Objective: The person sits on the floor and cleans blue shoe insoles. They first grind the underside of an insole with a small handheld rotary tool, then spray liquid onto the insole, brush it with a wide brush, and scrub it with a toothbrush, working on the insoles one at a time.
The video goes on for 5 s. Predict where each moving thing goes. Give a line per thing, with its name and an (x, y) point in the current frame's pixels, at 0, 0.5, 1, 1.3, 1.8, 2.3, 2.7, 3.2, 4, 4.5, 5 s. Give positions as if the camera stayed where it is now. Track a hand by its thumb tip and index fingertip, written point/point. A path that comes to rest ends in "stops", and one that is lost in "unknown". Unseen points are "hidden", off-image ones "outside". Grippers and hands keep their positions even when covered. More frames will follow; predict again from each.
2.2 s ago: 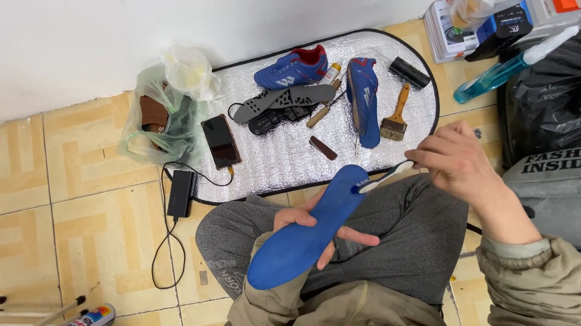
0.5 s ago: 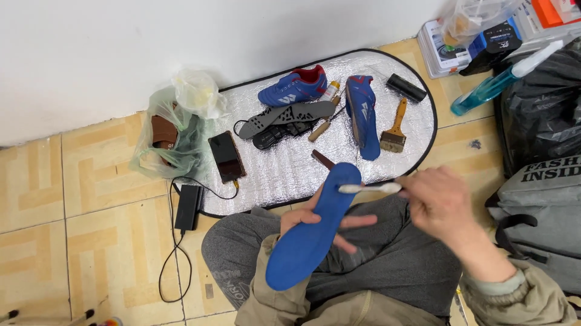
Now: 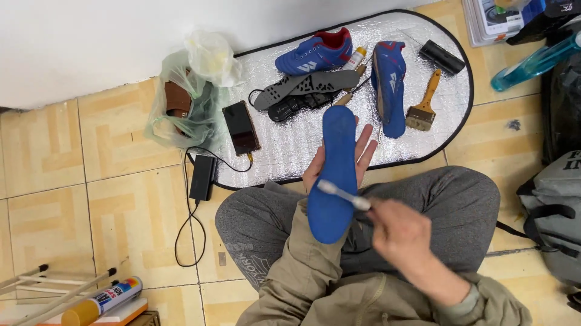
blue insole: (336, 175) (337, 175) (331, 179) (336, 179) (342, 183) (341, 187) (337, 184) (343, 194) (346, 223) (352, 192) (364, 178)
white and blue toothbrush: (362, 204) (363, 196) (375, 223) (370, 231) (353, 246) (381, 212) (365, 242) (386, 192) (387, 197) (445, 111) (459, 95)
blue spray bottle with white trigger: (537, 64) (537, 64) (537, 64) (537, 64) (537, 64) (537, 64) (537, 64) (537, 64) (537, 64) (537, 64) (526, 74)
left hand: (324, 145)/(343, 120) (329, 161)/(326, 119) (324, 162)/(321, 120) (330, 165)/(326, 120) (338, 170)/(332, 124) (335, 172)/(329, 127) (329, 171)/(324, 128) (337, 180)/(335, 131) (335, 216)/(353, 157) (346, 184)/(363, 142) (352, 146)/(379, 131)
right hand: (378, 212)/(369, 202) (381, 197)/(374, 192) (393, 223)/(385, 215) (383, 226)/(381, 227) (368, 247)/(362, 236) (397, 216)/(389, 209) (378, 241)/(373, 236) (405, 197)/(397, 189) (408, 205)/(400, 195) (453, 118)/(465, 107) (530, 56)/(546, 27)

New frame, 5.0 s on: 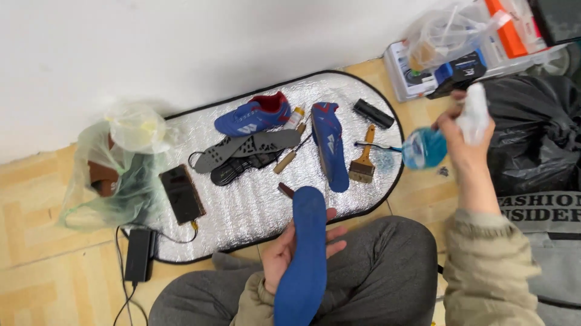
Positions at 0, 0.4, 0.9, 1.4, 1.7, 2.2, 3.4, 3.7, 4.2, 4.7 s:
blue insole: (306, 261) (302, 290) (292, 321) (295, 316) (305, 300) (309, 262) (288, 306) (274, 324) outside outside
white and blue toothbrush: (386, 148) (386, 148) (386, 148) (386, 148) (386, 148) (386, 148) (360, 235) (333, 277) (338, 286) (353, 279)
blue spray bottle with white trigger: (445, 134) (386, 287) (378, 315) (380, 303) (389, 282) (482, 106) (482, 116) stops
left hand: (291, 226)/(317, 205) (287, 248)/(313, 225) (276, 277)/(303, 247) (281, 269)/(308, 249) (289, 252)/(320, 240) (294, 231)/(323, 218) (272, 271)/(297, 247) (259, 287)/(284, 258) (268, 298)/(293, 268) (276, 304)/(307, 276)
right hand: (445, 121)/(454, 95) (360, 280)/(332, 260) (348, 296)/(328, 276) (357, 286)/(334, 265) (362, 270)/(339, 242) (491, 81)/(518, 68) (379, 241)/(374, 233) (363, 280)/(357, 278) (372, 289)/(368, 294) (383, 283)/(374, 283)

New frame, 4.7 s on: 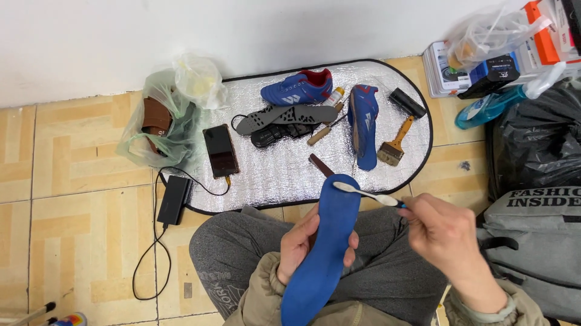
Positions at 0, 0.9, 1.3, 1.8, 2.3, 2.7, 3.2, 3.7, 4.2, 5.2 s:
blue insole: (325, 254) (335, 243) (330, 237) (326, 236) (326, 241) (328, 238) (330, 242) (322, 232) (330, 241) (307, 233)
white and blue toothbrush: (389, 201) (361, 241) (347, 246) (339, 232) (353, 216) (352, 221) (359, 228) (347, 245) (359, 213) (388, 184)
left hand: (319, 217)/(346, 200) (323, 215)/(341, 189) (315, 210)/(328, 182) (310, 209)/(324, 182) (312, 215)/(322, 188) (310, 212)/(318, 187) (314, 215)/(319, 187) (307, 204)/(311, 176) (320, 213)/(327, 184) (313, 198)/(332, 179)
right hand: (413, 209)/(406, 206) (376, 266)/(375, 252) (357, 272)/(357, 266) (348, 256)/(347, 244) (360, 237)/(361, 225) (357, 243)/(358, 232) (363, 251)/(364, 242) (353, 269)/(352, 261) (363, 234)/(365, 226) (422, 171)/(402, 177)

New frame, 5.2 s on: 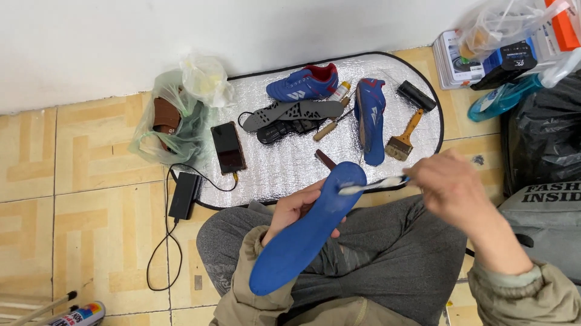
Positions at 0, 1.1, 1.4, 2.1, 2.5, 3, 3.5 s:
blue insole: (310, 230) (310, 234) (311, 236) (314, 230) (320, 219) (316, 215) (316, 221)
white and blue toothbrush: (392, 182) (410, 178) (407, 177) (365, 227) (367, 203) (367, 211) (377, 179)
left hand: (315, 195)/(336, 177) (317, 199)/(340, 178) (318, 199)/(341, 177) (310, 201)/(331, 172) (315, 191)/(333, 167) (308, 187)/(321, 164) (311, 194)/(323, 171)
right hand: (427, 168)/(407, 175) (434, 165)/(421, 170) (426, 165)/(420, 173) (391, 238)/(380, 230) (392, 210)/(386, 208) (395, 219)/(383, 209) (398, 190)/(389, 180)

